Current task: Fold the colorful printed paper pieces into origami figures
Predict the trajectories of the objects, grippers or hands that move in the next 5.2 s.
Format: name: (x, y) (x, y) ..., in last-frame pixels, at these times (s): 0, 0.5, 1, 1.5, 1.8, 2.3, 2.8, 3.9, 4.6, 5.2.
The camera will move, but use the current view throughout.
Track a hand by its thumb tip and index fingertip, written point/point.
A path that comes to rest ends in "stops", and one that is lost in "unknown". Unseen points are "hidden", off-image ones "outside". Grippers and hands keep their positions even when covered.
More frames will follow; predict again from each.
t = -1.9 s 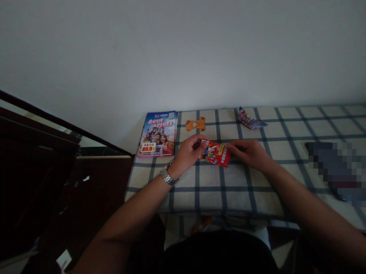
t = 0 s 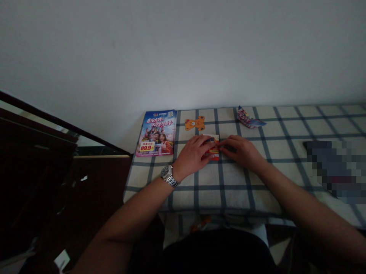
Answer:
right hand: (222, 149)/(219, 148) (221, 146)/(221, 146) (219, 153)/(219, 147) (220, 160)/(218, 146) (222, 149)/(222, 147) (221, 145)/(223, 146) (222, 136)/(223, 137) (222, 142)/(222, 142) (223, 148)/(224, 148) (222, 135)/(222, 136)

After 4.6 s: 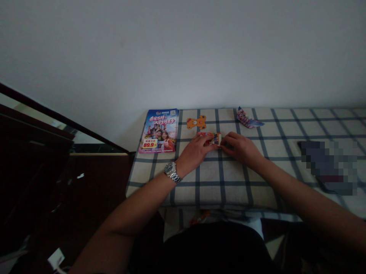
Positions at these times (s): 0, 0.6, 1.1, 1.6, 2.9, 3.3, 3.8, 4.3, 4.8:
left hand: (210, 149)/(219, 148) (210, 150)/(219, 150) (210, 150)/(220, 149) (212, 153)/(216, 147) (210, 146)/(212, 143) (205, 145)/(216, 137) (201, 140)/(205, 137) (201, 145)/(210, 141) (209, 148)/(211, 142)
right hand: (222, 147)/(224, 147) (222, 134)/(222, 135) (222, 134)/(222, 134) (222, 141)/(218, 139) (221, 147)/(222, 145) (220, 147)/(216, 146) (222, 148)/(220, 148) (222, 149)/(220, 146) (223, 150)/(219, 144)

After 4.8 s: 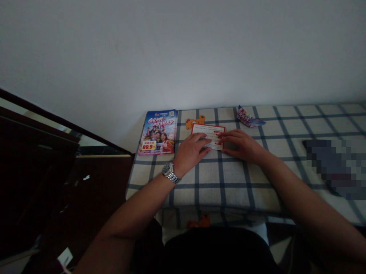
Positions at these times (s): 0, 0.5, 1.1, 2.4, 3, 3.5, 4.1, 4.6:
red and white printed paper: (208, 137) (211, 138) (215, 140) stops
left hand: (210, 149)/(211, 142) (212, 152)/(216, 145) (218, 160)/(219, 154) (217, 159)/(222, 152) (216, 158)/(221, 151) (215, 159)/(221, 151) stops
right hand: (224, 151)/(220, 144) (226, 146)/(224, 146) (226, 141)/(224, 140) (222, 138)/(223, 138) (224, 148)/(217, 145) stops

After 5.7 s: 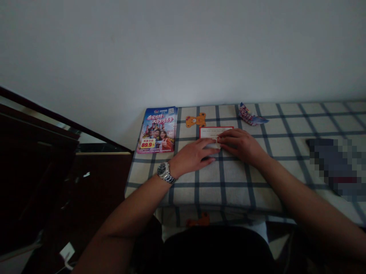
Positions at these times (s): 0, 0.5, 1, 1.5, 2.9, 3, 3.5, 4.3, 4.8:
right hand: (222, 146)/(218, 143) (223, 146)/(217, 143) (224, 147)/(217, 143) (225, 146)/(217, 143) (224, 148)/(218, 146) (224, 148)/(218, 146) (225, 148)/(218, 146) (226, 146)/(221, 144) (230, 147)/(227, 143)

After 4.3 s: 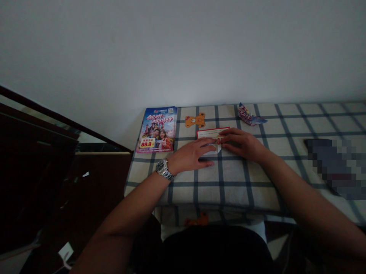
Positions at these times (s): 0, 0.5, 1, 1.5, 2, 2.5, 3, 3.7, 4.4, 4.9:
right hand: (225, 146)/(220, 144) (229, 147)/(225, 143) (234, 149)/(231, 147) (220, 140)/(221, 138) (221, 144)/(218, 143) stops

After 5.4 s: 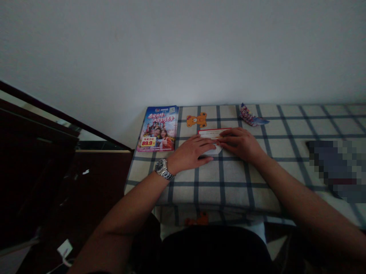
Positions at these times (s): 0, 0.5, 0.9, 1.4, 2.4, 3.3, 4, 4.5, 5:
left hand: (212, 159)/(217, 150) (215, 164)/(220, 152) (217, 166)/(222, 152) stops

